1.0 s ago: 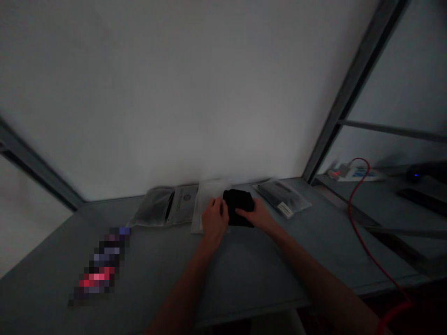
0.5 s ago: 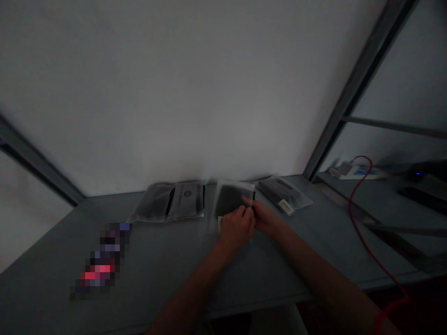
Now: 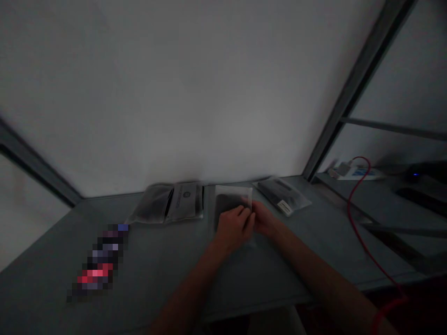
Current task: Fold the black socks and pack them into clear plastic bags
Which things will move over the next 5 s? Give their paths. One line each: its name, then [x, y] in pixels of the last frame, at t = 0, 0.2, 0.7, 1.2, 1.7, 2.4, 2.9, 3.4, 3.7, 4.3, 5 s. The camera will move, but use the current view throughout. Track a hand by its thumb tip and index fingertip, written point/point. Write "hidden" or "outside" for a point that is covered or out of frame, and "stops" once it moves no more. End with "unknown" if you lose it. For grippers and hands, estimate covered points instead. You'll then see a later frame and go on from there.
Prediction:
folded black socks: [229, 207] [234, 208] [236, 209] [235, 208] [239, 221] [253, 251] [247, 247] [232, 235] [220, 227] [212, 217] [220, 220]
clear plastic bag with barcode label: [233, 211] [234, 212] [237, 213] [236, 211] [243, 223] [254, 253] [248, 248] [236, 235] [224, 229] [216, 219] [224, 222]
left hand: [252, 213]/[248, 219] [225, 196]/[219, 196] [235, 201]/[230, 197] [235, 204]/[226, 197] [224, 193]/[221, 194] [238, 213]/[242, 218] [233, 210]/[234, 217] [218, 199]/[217, 207] [206, 195]/[207, 202] [194, 191]/[197, 194] [201, 192]/[202, 194]
right hand: [239, 199]/[237, 206] [239, 198]/[235, 202] [244, 191]/[232, 198] [249, 191]/[244, 195] [244, 197]/[245, 199] [235, 208]/[236, 214] [234, 207]/[237, 213] [237, 209]/[243, 215] [236, 210]/[244, 216] [240, 205]/[244, 211] [235, 205]/[240, 214]

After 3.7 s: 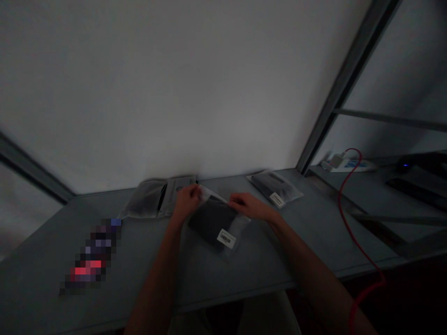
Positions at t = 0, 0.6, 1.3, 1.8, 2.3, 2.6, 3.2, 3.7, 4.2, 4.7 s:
folded black socks: [212, 221] [204, 213] [212, 215] [224, 198] [215, 196] [215, 194] [214, 193] [212, 194] [226, 209] [240, 218]
clear plastic bag with barcode label: [216, 223] [208, 215] [216, 217] [225, 198] [216, 198] [215, 196] [214, 196] [213, 196] [227, 209] [241, 219]
left hand: [198, 191]/[199, 197] [186, 187]/[190, 191] [193, 188]/[195, 190] [190, 191]/[192, 188] [197, 194]/[195, 193] [226, 204]/[220, 199] [232, 210]/[233, 208] [234, 210]/[235, 210] [257, 229]/[254, 229] [276, 252]/[270, 252]
right hand: [228, 205]/[235, 211] [231, 200]/[236, 206] [227, 200]/[232, 209] [237, 192]/[236, 199] [228, 199]/[232, 204] [229, 197]/[233, 203] [232, 204]/[236, 207] [232, 202]/[239, 207] [240, 196]/[245, 202] [250, 189]/[252, 196]

